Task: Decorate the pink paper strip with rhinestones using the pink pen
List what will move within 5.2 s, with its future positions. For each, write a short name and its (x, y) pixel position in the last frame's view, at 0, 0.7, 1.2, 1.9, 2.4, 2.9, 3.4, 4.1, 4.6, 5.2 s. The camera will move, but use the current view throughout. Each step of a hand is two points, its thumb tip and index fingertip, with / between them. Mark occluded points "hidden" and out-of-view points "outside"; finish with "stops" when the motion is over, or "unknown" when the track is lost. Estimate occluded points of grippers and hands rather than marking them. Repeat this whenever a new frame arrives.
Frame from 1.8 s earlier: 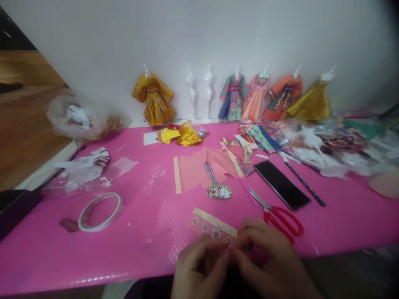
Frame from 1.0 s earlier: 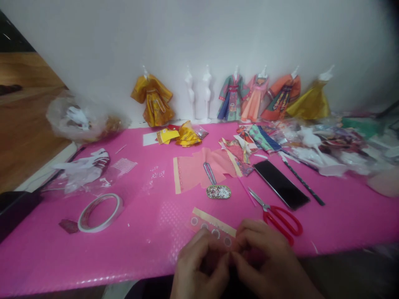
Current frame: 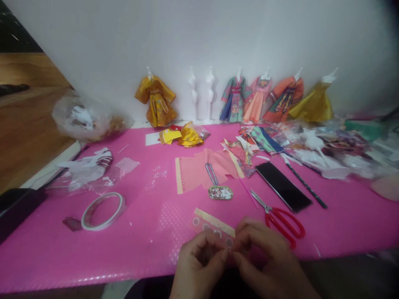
pink paper strip with flower patterns: (215, 230) (215, 230) (215, 232) (209, 229) (207, 228) (207, 226) (210, 229) (211, 228) (213, 229) (216, 226)
left hand: (231, 252)/(230, 255) (235, 254)/(232, 252) (205, 260)/(218, 250) (210, 261)/(217, 243) (218, 265)/(217, 243) (220, 265)/(217, 241) (219, 264)/(217, 245) (205, 260)/(213, 235) (202, 260)/(211, 237) (207, 255)/(222, 240)
right hand: (240, 253)/(239, 262) (241, 251)/(240, 260) (237, 237)/(239, 246) (218, 230)/(220, 237) (216, 228)/(219, 235) (216, 231)/(217, 237) (225, 230)/(221, 236) (227, 231)/(218, 234) (235, 232)/(239, 237) (236, 226)/(234, 229)

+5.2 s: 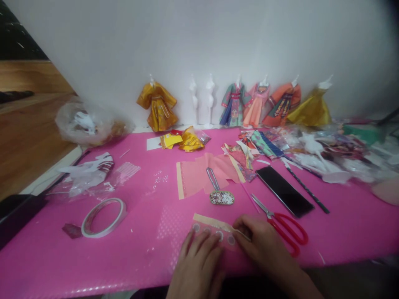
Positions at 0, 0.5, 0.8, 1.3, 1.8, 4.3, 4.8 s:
pink paper strip with flower patterns: (218, 233) (221, 231) (222, 232) (234, 252) (221, 237) (237, 213) (237, 214)
left hand: (210, 262)/(225, 247) (207, 250)/(220, 240) (210, 240)/(219, 212) (237, 269)/(233, 273) (230, 239)/(229, 249) unknown
right hand: (238, 233)/(237, 235) (240, 230)/(234, 225) (234, 228)/(226, 223) (237, 225)/(232, 205) (234, 236)/(237, 253) (244, 204)/(248, 218) (242, 209)/(249, 219)

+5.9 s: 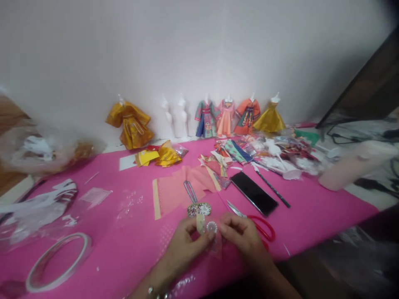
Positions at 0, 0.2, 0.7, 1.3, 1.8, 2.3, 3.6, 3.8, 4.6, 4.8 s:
pink paper strip with flower patterns: (210, 229) (211, 228) (207, 243) (199, 264) (197, 267) (196, 267) (199, 267) (200, 267) (200, 270) (200, 271)
left hand: (217, 233)/(214, 244) (221, 236)/(220, 236) (219, 248)/(221, 249) (209, 261)/(213, 279) (206, 269)/(210, 294) (206, 268)/(210, 279) (209, 265)/(211, 294) (209, 263)/(211, 295) (212, 272)/(212, 298) (212, 271)/(212, 298)
right hand: (218, 224)/(225, 238) (217, 226)/(227, 238) (213, 237)/(223, 250) (204, 251)/(215, 268) (200, 261)/(212, 272) (202, 258)/(215, 275) (201, 275)/(211, 275) (202, 274)/(213, 274) (200, 281)/(214, 279) (199, 284)/(213, 281)

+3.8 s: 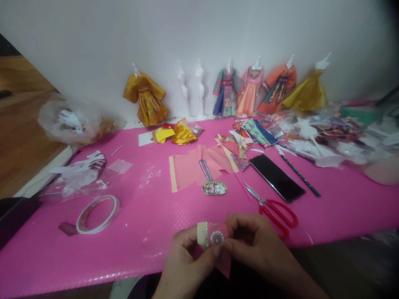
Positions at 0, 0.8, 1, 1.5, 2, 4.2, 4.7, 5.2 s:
pink paper strip with flower patterns: (216, 238) (216, 241) (216, 242) (216, 242) (216, 243) (216, 216) (221, 214) (226, 212)
left hand: (226, 237)/(226, 264) (229, 245)/(227, 268) (229, 245)/(228, 268) (228, 250)/(229, 257) (228, 248)/(231, 252) unknown
right hand: (217, 245)/(228, 247) (216, 250)/(229, 251) (214, 252)/(228, 253) (218, 256)/(230, 254) (217, 254)/(230, 254) (224, 236)/(229, 232) (237, 221)/(239, 222) (246, 221)/(244, 226)

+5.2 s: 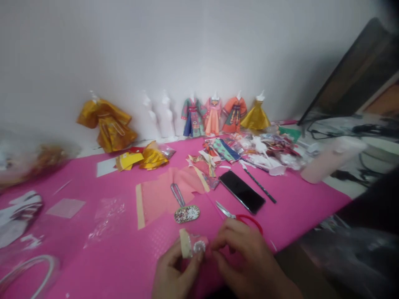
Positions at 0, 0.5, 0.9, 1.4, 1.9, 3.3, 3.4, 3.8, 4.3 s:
pink paper strip with flower patterns: (196, 246) (199, 251) (200, 252) (202, 254) (203, 256) (192, 252) (191, 249) (189, 250) (190, 246)
left hand: (204, 245)/(206, 259) (204, 249)/(206, 260) (206, 255)/(206, 268) (210, 259)/(211, 265) (210, 266)/(211, 266) (184, 262)/(184, 254) (178, 261)/(179, 253) (178, 286)/(186, 282) (193, 286)/(199, 273)
right hand: (215, 251)/(214, 258) (213, 254)/(208, 264) (214, 256)/(209, 268) (216, 258)/(218, 271) (216, 257)/(220, 268) (209, 234)/(212, 240) (209, 237)/(210, 243) (210, 255)/(204, 261) (209, 255)/(203, 260)

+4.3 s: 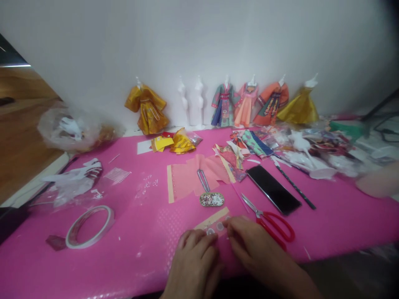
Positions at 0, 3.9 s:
right hand: (233, 238)/(227, 241) (284, 196)/(290, 198)

